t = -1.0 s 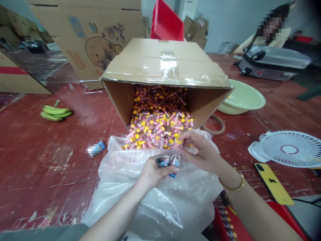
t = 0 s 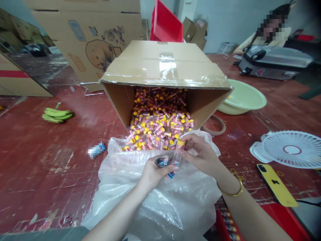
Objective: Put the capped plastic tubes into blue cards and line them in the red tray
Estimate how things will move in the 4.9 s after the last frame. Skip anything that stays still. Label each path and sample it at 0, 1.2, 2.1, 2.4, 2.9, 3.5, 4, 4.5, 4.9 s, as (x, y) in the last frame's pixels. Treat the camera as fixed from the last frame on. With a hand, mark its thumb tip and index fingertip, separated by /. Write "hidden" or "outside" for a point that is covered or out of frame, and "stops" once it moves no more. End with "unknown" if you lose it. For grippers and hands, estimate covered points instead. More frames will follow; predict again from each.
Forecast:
stack of blue cards: (165, 165) (171, 161) (167, 161) (165, 164) (162, 166) (161, 164) (161, 168) (161, 163) (166, 166)
yellow-capped plastic tube: (179, 151) (191, 162) outside hidden hidden hidden hidden hidden hidden
yellow-capped plastic tube: hidden hidden hidden hidden hidden (180, 143) (177, 149) (177, 152) (184, 148)
blue card: hidden (178, 169) outside hidden hidden hidden hidden hidden hidden
left hand: (179, 167)/(169, 170) (182, 160)/(183, 162) (178, 162)/(176, 156) (177, 164)/(175, 166) (172, 163)/(169, 163) (177, 169)/(168, 166) (175, 163)/(172, 159) (174, 164)/(172, 157) (174, 165)/(171, 168)
right hand: (179, 150)/(181, 145) (199, 162)/(201, 162) outside (188, 157)/(191, 153) (170, 142)/(174, 140) (178, 150)/(186, 140) (177, 151)/(185, 144) (168, 157)/(178, 152) (177, 146)/(186, 146)

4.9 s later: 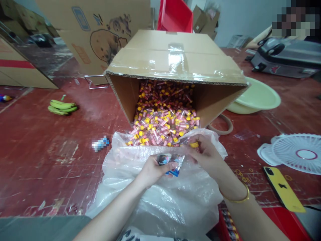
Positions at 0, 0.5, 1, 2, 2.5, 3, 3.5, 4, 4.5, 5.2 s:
stack of blue cards: (171, 164) (168, 162) (168, 158) (169, 171) (168, 167) (167, 163) (168, 161) (168, 161) (162, 164) (170, 167)
yellow-capped plastic tube: (190, 147) (181, 144) (179, 158) hidden hidden hidden outside hidden hidden hidden
yellow-capped plastic tube: hidden hidden hidden hidden hidden hidden hidden hidden (170, 148) (188, 147)
blue card: hidden hidden (176, 168) (185, 166) (211, 213) outside outside hidden hidden hidden
left hand: (179, 163)/(176, 166) (183, 168)/(176, 166) (182, 151)/(184, 156) (172, 161)/(181, 164) unknown
right hand: (183, 144)/(192, 144) (180, 141)/(183, 140) (172, 177)/(177, 150) (169, 146)/(171, 139) unknown

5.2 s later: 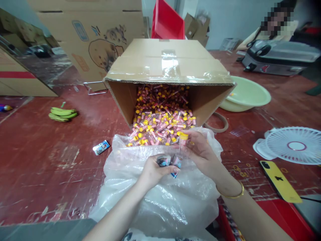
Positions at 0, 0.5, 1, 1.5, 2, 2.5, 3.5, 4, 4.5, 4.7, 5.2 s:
stack of blue cards: (169, 164) (170, 169) (169, 164) (174, 168) (172, 162) (176, 159) (175, 158) (173, 158) (173, 158) (173, 160) (173, 151)
yellow-capped plastic tube: (182, 143) (183, 153) (182, 158) (199, 155) outside outside hidden hidden hidden hidden hidden
yellow-capped plastic tube: hidden hidden hidden hidden hidden hidden (202, 150) (195, 140) (189, 145) (188, 148) (188, 155)
blue card: hidden hidden (178, 167) (193, 160) outside outside hidden hidden hidden hidden hidden
left hand: (182, 169)/(172, 168) (181, 159)/(182, 162) (184, 159)/(185, 161) (183, 157)/(185, 161) (178, 157)/(179, 151) (187, 158)/(181, 157) (185, 155)/(183, 157) (187, 160)/(180, 166) (188, 163)/(180, 165) (186, 159)/(184, 162) (190, 153)/(188, 149)
right hand: (184, 148)/(185, 134) (184, 152)/(186, 146) (174, 172)/(182, 152) (204, 157)/(206, 156) outside outside (199, 140)/(197, 140) (193, 143)/(195, 135) (186, 144)/(193, 142) (188, 142)/(193, 141) (178, 169)/(187, 149)

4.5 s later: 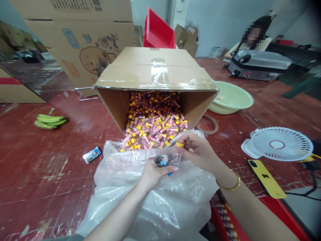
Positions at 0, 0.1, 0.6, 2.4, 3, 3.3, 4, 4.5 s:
stack of blue cards: (165, 163) (164, 165) (165, 156) (161, 164) (155, 161) (161, 163) (158, 161) (159, 156)
yellow-capped plastic tube: (179, 150) (178, 153) (179, 159) hidden hidden hidden hidden hidden
yellow-capped plastic tube: hidden hidden hidden hidden hidden (171, 153) (177, 148) (172, 158)
left hand: (179, 167)/(171, 170) (177, 163)/(175, 166) (180, 157)/(179, 153) (171, 162)/(167, 162) (166, 162)/(167, 161) (169, 162)/(171, 161) (172, 166)/(167, 167) (173, 155)/(174, 157)
right hand: (176, 149)/(182, 146) (178, 146)/(183, 145) (170, 174)/(179, 153) (233, 198)/(232, 199) (172, 139)/(175, 139) (173, 154)/(181, 154) (177, 152)/(180, 143) (164, 176)/(171, 152)

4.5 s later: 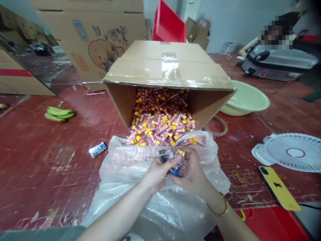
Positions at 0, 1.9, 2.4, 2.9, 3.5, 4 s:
stack of blue cards: (166, 157) hidden (166, 163) (147, 168) (163, 161) (162, 162)

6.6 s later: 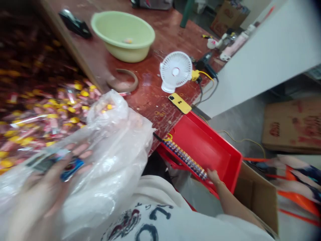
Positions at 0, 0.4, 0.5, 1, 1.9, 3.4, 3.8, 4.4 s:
stack of blue cards: (59, 165) (48, 180) (39, 185) (25, 189) (29, 188) (29, 200) (63, 170) (61, 170)
yellow-capped plastic tube: hidden hidden hidden hidden (41, 150) hidden (231, 181) (217, 193)
blue card: hidden hidden hidden hidden hidden hidden (228, 183) (215, 196)
left hand: (80, 150)/(81, 146) (55, 168)/(71, 165) (42, 173)/(68, 165) (32, 180)/(53, 172) (47, 185)/(54, 181) (28, 189)/(51, 169) (71, 159)/(78, 154) (79, 158)/(80, 151)

